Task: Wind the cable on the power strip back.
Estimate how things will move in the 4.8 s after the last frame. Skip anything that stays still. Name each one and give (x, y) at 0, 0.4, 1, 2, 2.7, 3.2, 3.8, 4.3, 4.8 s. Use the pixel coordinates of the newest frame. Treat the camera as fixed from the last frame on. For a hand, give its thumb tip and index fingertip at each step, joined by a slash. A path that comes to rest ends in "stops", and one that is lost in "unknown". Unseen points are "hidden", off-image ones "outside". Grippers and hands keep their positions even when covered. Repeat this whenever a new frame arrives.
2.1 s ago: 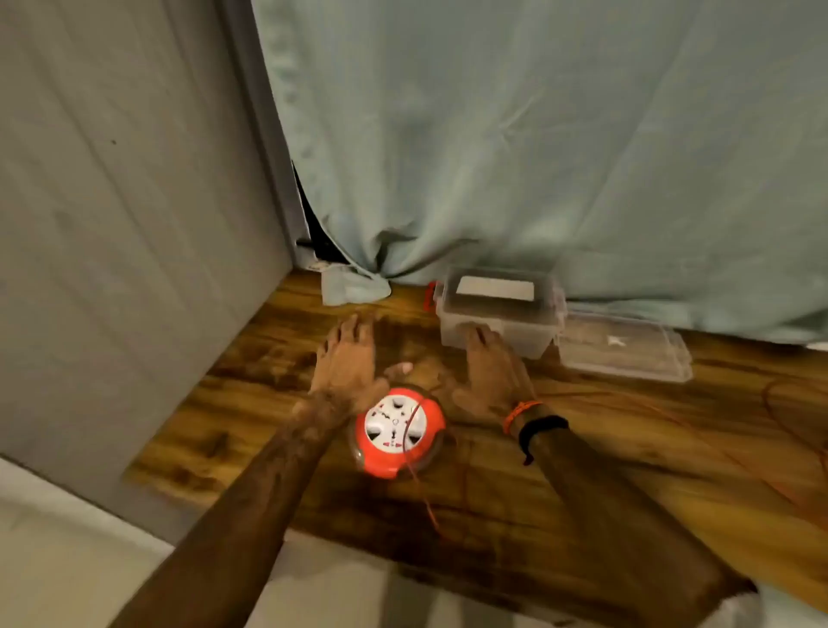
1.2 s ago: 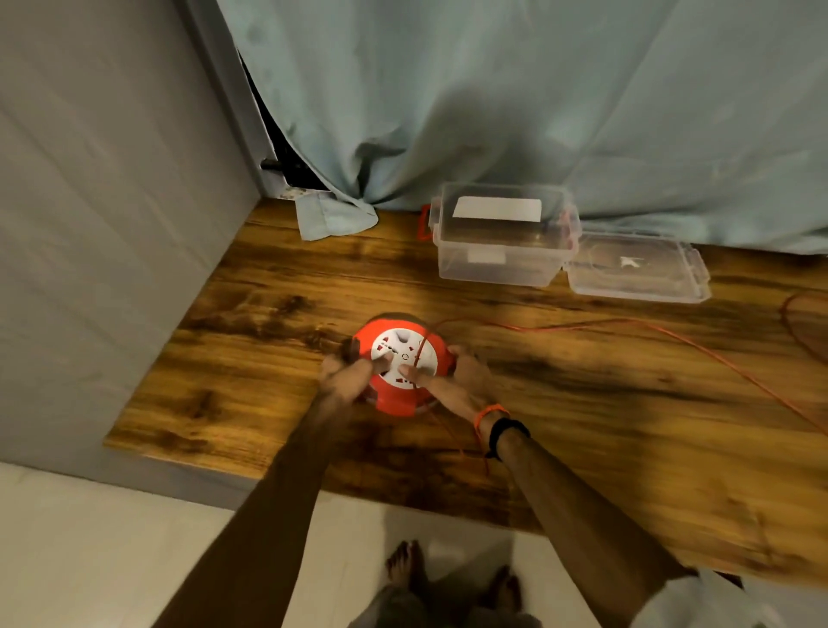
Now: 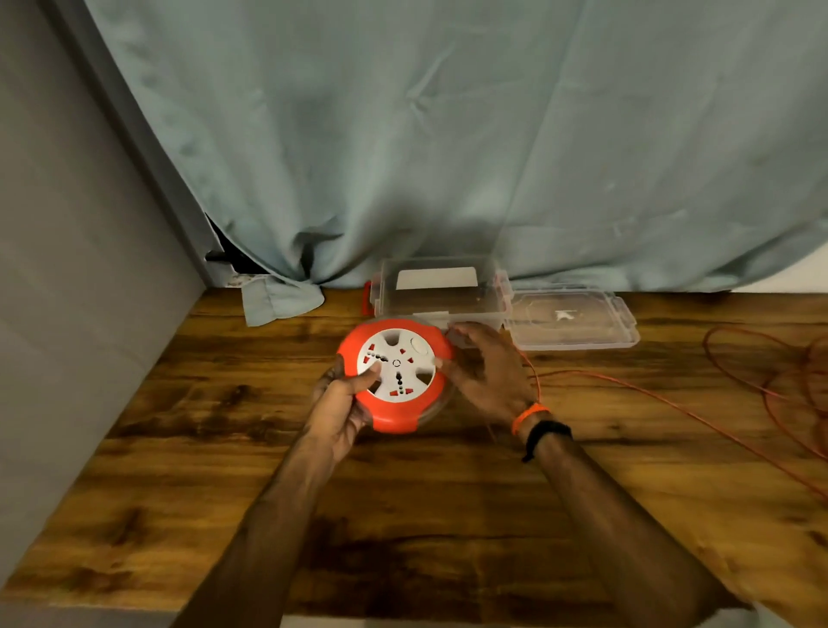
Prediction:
orange and white round power strip reel with cord: (396, 370) (417, 363) (420, 368) (432, 386) (425, 389) (427, 404) stops
left hand: (385, 371)/(373, 358) (412, 355)/(384, 340) (402, 349)/(385, 348) (388, 356)/(417, 346) (385, 364)/(395, 367) (384, 353)/(396, 365) (384, 359)/(392, 363) (374, 356)/(385, 376) (386, 357)/(396, 364)
right hand: (432, 359)/(446, 331) (429, 375)/(421, 325) (423, 383)/(443, 342) (425, 389)/(454, 362) (408, 380)/(446, 370) (455, 388)/(439, 349) (410, 393)/(454, 381) (440, 391)/(435, 348) (407, 390)/(451, 391)

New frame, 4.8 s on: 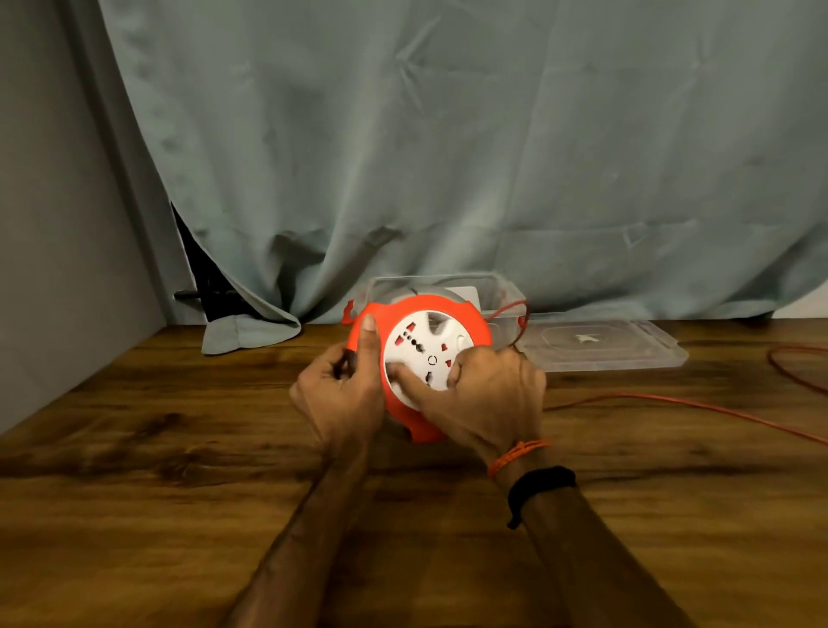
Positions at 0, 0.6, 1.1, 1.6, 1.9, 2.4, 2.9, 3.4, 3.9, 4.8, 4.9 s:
left hand: (365, 318)/(379, 336) (359, 315)/(376, 338) (365, 317)/(377, 334) (362, 314)/(377, 337) (370, 319)/(382, 343) (358, 314)/(372, 335) (365, 318)/(375, 339) (367, 320)/(377, 351) stops
right hand: (393, 366)/(456, 383) (438, 383)/(433, 317) (393, 366)/(455, 387) (450, 383)/(433, 319) (438, 391)/(440, 325) (400, 367)/(456, 388) (446, 387)/(432, 323) (400, 388)/(463, 374) (464, 379)/(425, 326) (467, 375)/(438, 336) (474, 381)/(430, 333)

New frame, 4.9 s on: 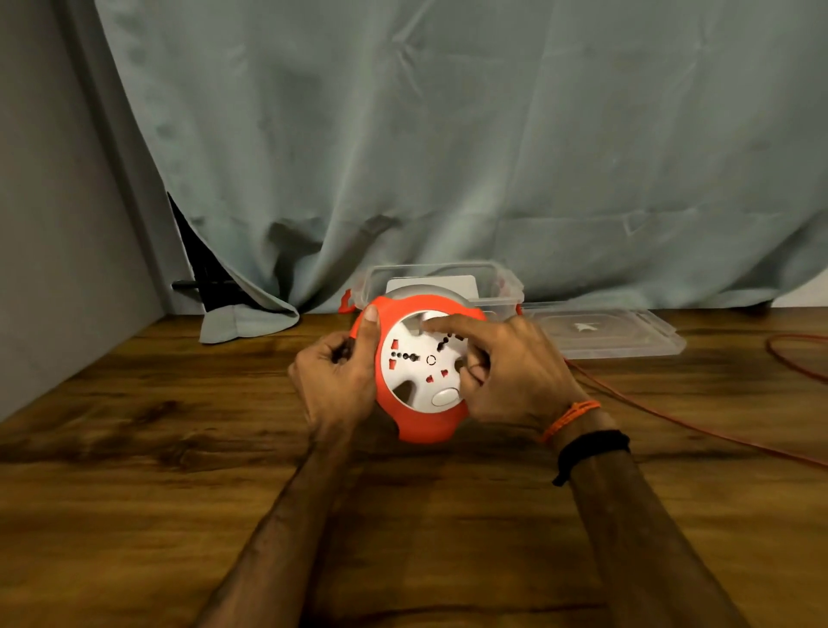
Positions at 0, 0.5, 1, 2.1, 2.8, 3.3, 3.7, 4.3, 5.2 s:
left hand: (373, 307)/(377, 343) (366, 304)/(375, 338) (351, 301)/(368, 331) (365, 305)/(378, 337) (354, 305)/(368, 340) (366, 304)/(377, 336) (369, 305)/(378, 341) (370, 305)/(381, 336) (379, 309)/(384, 350)
right hand: (471, 366)/(427, 319) (430, 388)/(445, 327) (410, 361)/(450, 347) (399, 375)/(460, 364) (401, 375)/(451, 354) (417, 346)/(460, 376) (442, 385)/(451, 321) (409, 358)/(476, 383) (419, 389)/(473, 357)

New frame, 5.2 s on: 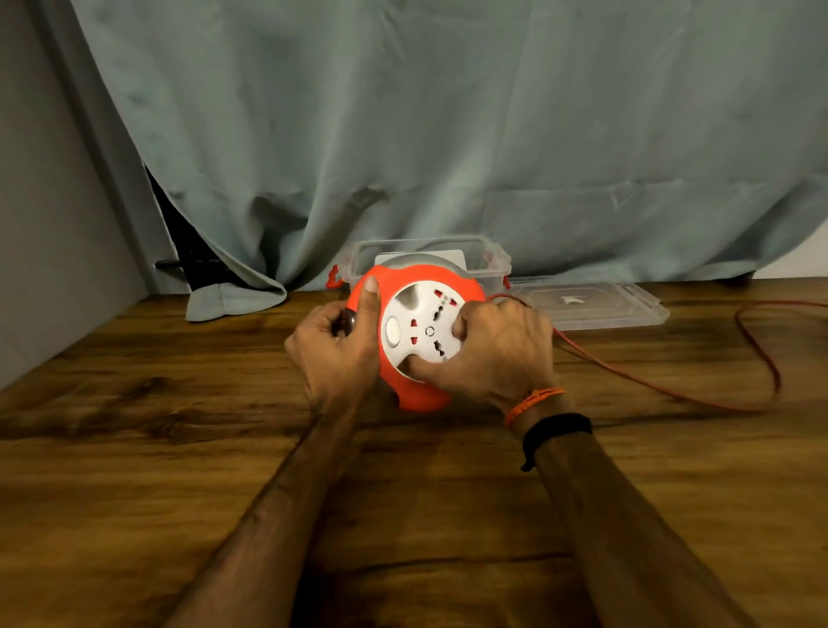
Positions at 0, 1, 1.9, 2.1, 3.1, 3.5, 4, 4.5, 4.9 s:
orange and white round power strip reel with cord: (420, 333) (421, 333) (424, 341) (426, 335) (431, 346) (428, 334) (428, 337) (432, 350) (429, 338)
left hand: (364, 278)/(370, 320) (365, 277)/(373, 313) (369, 282)/(373, 321) (368, 280)/(378, 316) (388, 282)/(390, 319) (372, 272)/(378, 319) (375, 275)/(383, 321) (390, 286)/(394, 321) (377, 275)/(379, 321)
right hand: (406, 357)/(460, 326) (425, 360)/(451, 310) (446, 355)/(432, 294) (416, 361)/(461, 326) (475, 349)/(431, 293) (411, 357)/(464, 329) (470, 337)/(452, 300) (470, 345)/(426, 297) (417, 365)/(464, 330)

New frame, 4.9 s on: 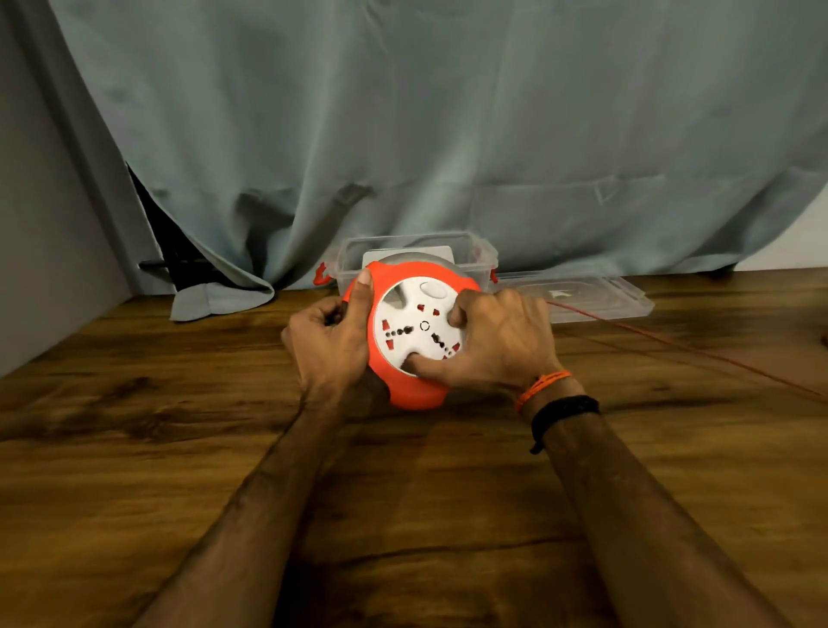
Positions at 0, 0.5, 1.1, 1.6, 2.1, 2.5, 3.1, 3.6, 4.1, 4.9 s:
left hand: (364, 267)/(367, 314) (357, 269)/(369, 304) (353, 265)/(367, 302) (355, 267)/(363, 301) (368, 270)/(373, 301) (353, 269)/(366, 308) (359, 269)/(362, 321) (366, 272)/(371, 316) (346, 265)/(359, 309) (362, 266)/(361, 304)
right hand: (405, 357)/(451, 321) (444, 325)/(459, 313) (392, 338)/(449, 321) (423, 335)/(453, 334) (438, 348)/(430, 288) (382, 337)/(453, 339) (454, 337)/(420, 282) (433, 352)/(429, 292) (394, 325)/(448, 334) (443, 339)/(421, 281)

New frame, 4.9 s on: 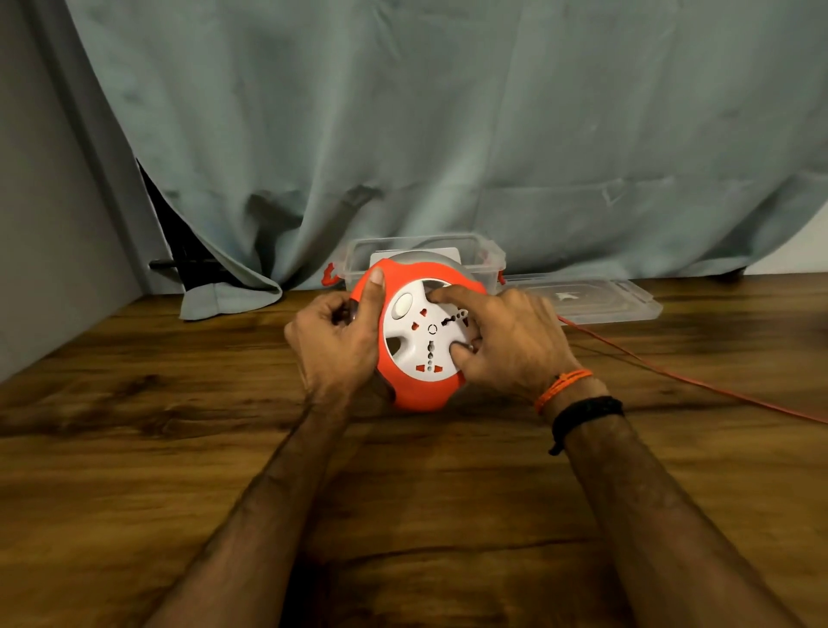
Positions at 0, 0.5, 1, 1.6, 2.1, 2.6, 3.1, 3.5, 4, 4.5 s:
right hand: (451, 339)/(429, 282) (392, 335)/(459, 340) (452, 334)/(441, 286) (445, 351)/(432, 292) (398, 341)/(458, 332) (461, 332)/(439, 289) (449, 355)/(435, 295) (395, 340)/(464, 342) (456, 336)/(429, 285) (450, 354)/(430, 295)

